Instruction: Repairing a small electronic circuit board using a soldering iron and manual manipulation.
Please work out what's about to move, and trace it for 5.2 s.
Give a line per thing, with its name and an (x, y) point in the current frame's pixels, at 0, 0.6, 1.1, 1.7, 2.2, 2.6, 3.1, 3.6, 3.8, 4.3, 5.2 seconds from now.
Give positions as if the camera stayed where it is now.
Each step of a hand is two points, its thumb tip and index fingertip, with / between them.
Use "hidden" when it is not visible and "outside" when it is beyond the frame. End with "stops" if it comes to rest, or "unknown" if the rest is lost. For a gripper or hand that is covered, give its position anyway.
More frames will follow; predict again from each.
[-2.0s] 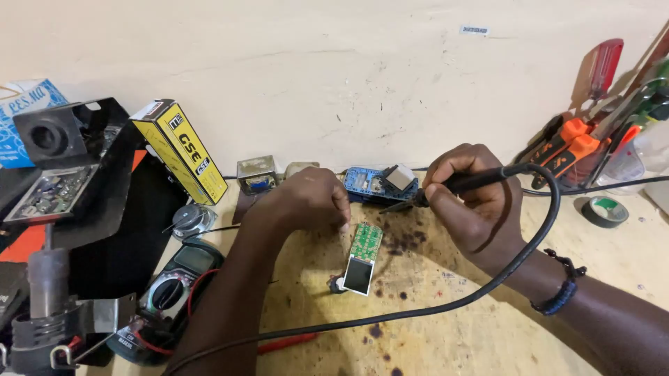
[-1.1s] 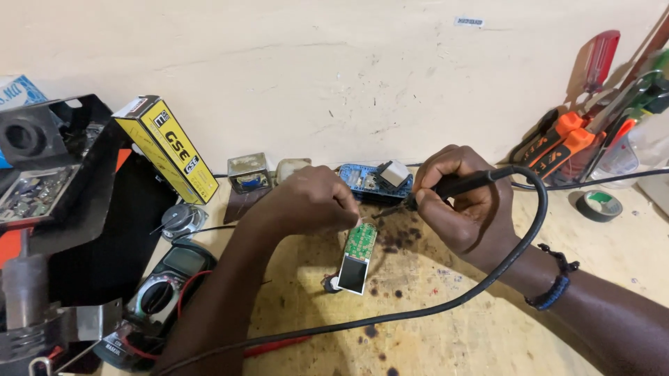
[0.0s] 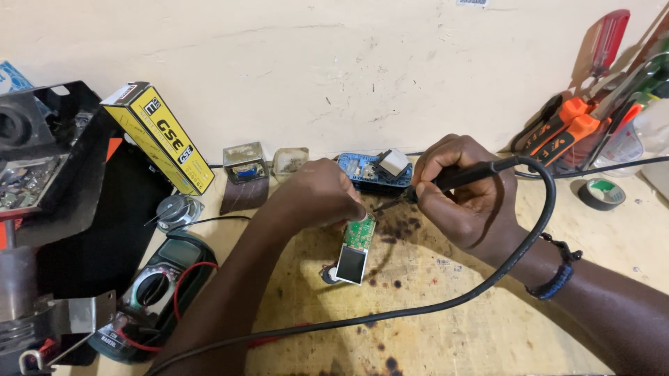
black soldering iron: (440, 183) (439, 186) (439, 188) (437, 189) (436, 192) (437, 197) (435, 201) stops
left hand: (351, 216)/(351, 224) (353, 217)/(350, 224) (355, 218)/(354, 224) (355, 216)/(353, 222) (346, 212)/(348, 218) (346, 202)/(345, 204) (348, 200)/(346, 204) (348, 200)/(346, 202) (348, 204)/(344, 204) (353, 215)/(351, 217) (353, 213)/(351, 216)
right hand: (419, 179)/(425, 177) (414, 183)/(419, 182) (412, 183)/(416, 182) (412, 186)/(418, 184) (411, 188)/(415, 188) (410, 193)/(415, 193) (410, 198)/(413, 197) (408, 199)/(413, 201) (411, 194)/(415, 195) (409, 197)/(414, 199) (405, 197)/(412, 200)

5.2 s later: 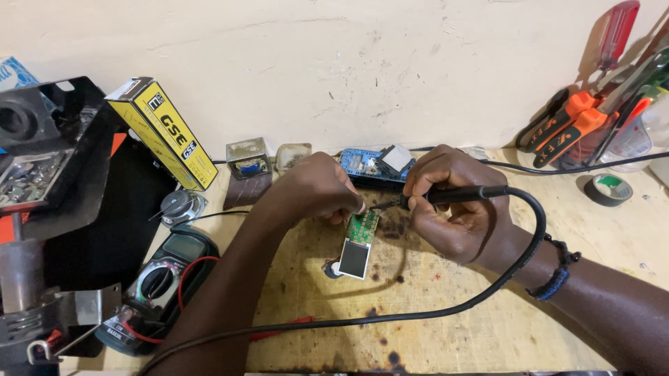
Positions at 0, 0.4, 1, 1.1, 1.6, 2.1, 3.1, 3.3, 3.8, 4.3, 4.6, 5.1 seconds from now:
black soldering iron: (437, 196) (437, 198) (442, 196) (443, 193) (438, 175) (448, 169) (436, 186) (435, 188) (433, 188) (432, 188) (430, 193) (428, 193)
green circuit board with small screen: (359, 243) (359, 243) (359, 243) (359, 243) (359, 236) (349, 164) (348, 166) (347, 167) (347, 169) (346, 170) (344, 172) (342, 173)
left hand: (356, 209)/(355, 212) (342, 195)/(333, 191) (344, 200)/(346, 202) (357, 228)/(352, 218) (376, 228)/(348, 214) (367, 148)/(350, 146) (364, 149)/(356, 132) (362, 150)/(356, 132) (362, 151)/(356, 133) (363, 153)/(357, 136) (361, 154)/(356, 138) (360, 156)/(355, 141)
right hand: (409, 192)/(416, 195) (409, 193)/(414, 194) (408, 186)/(416, 191) (415, 181)/(419, 185) (406, 166)/(425, 154) (418, 169)/(436, 149) (412, 185)/(423, 171) (412, 185)/(425, 172) (409, 187)/(419, 169) (411, 187)/(421, 172) (407, 194)/(417, 176) (406, 195)/(415, 178)

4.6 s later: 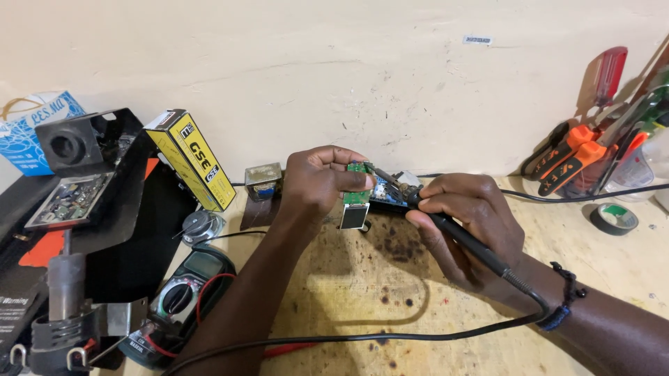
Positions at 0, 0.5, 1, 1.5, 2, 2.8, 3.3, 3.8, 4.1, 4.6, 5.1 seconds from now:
black soldering iron: (438, 218) (436, 218) (435, 220) (442, 216) (440, 221) (436, 225) (436, 223) (443, 221) (439, 228) (434, 231) (437, 234)
right hand: (417, 218)/(425, 203) (415, 220)/(424, 204) (417, 221)/(423, 206) (422, 217)/(428, 202) (423, 223)/(427, 208) (418, 228)/(422, 212) (417, 229)/(421, 212) (419, 217)/(426, 208) (413, 223)/(419, 213) (413, 228)/(414, 214) (416, 228)/(415, 218)

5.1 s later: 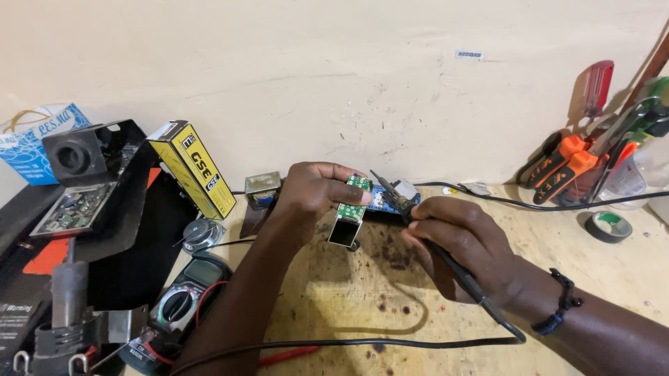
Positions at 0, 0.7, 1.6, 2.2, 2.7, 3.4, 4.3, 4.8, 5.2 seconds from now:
black soldering iron: (431, 241) (425, 248) (441, 222) (453, 212) (458, 209) (459, 215) (435, 236) (431, 239) (426, 246)
green circuit board with small screen: (351, 211) (351, 211) (351, 207) (363, 199) (366, 205) (366, 205) (361, 209) stops
left hand: (366, 199)/(364, 180) (367, 200)/(364, 179) (367, 193)/(363, 172) (381, 198)/(372, 173) (381, 205)/(378, 181) (382, 193)/(373, 172) (377, 193)/(369, 180) stops
right hand: (410, 235)/(409, 226) (407, 243)/(404, 233) (427, 219)/(426, 215) (437, 197)/(439, 191) (436, 193)/(441, 188) (435, 201)/(442, 196) (413, 237)/(419, 215) (410, 239)/(417, 219) (404, 243)/(412, 227)

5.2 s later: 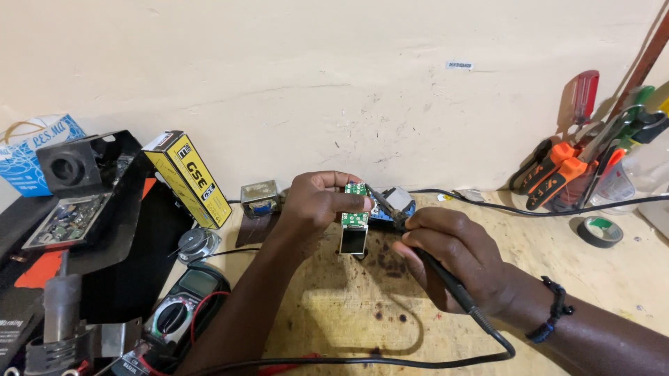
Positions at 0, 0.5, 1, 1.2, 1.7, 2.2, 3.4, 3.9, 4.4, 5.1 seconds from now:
black soldering iron: (422, 253) (431, 240) (452, 215) (451, 218) (430, 250) (430, 248) (448, 229) (463, 214) (464, 215) (410, 69)
green circuit board with small screen: (354, 218) (353, 218) (366, 211) (367, 211) (360, 210) (360, 210) (360, 209) (372, 205) (370, 206) (448, 194)
left hand: (372, 203)/(365, 191) (371, 205)/(363, 191) (383, 205)/(375, 178) (385, 206)/(378, 178) (375, 195)/(367, 180) (376, 196)/(367, 182) (375, 198)/(367, 177) (386, 198)/(378, 175) (378, 188)/(380, 195) (459, 191)/(458, 183)
right hand: (400, 250)/(408, 234) (409, 240)/(417, 225) (429, 202)/(432, 199) (427, 201)/(430, 200) (410, 248)/(416, 231) (408, 247)/(415, 232) (421, 220)/(428, 217) (438, 196)/(441, 195) (435, 191)/(440, 190) (389, 81)/(412, 85)

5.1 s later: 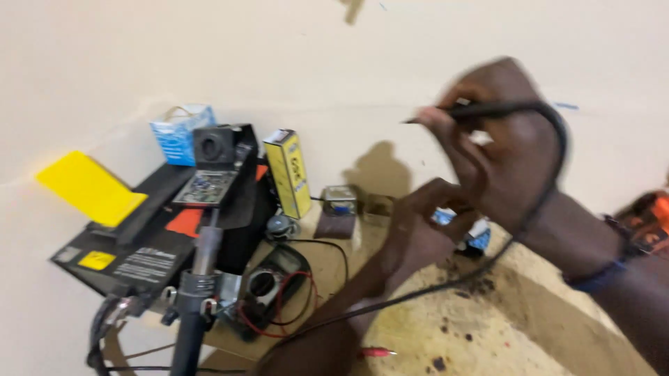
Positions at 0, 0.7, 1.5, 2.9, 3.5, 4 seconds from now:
black soldering iron: (470, 111) (251, 76) (126, 171) stops
green circuit board with small screen: (463, 212) (524, 205) (418, 198) (427, 216) (421, 229) (422, 228)
left hand: (473, 209)/(474, 202) (506, 163)/(507, 152) (433, 191)/(418, 166) (411, 202)/(415, 191) (405, 198)/(409, 193) (403, 200)/(408, 195)
right hand: (420, 108)/(439, 112) (231, 104)/(243, 95) (446, 167)/(435, 163) (421, 212)/(433, 212) (429, 207)/(428, 193) (428, 207)/(425, 194)

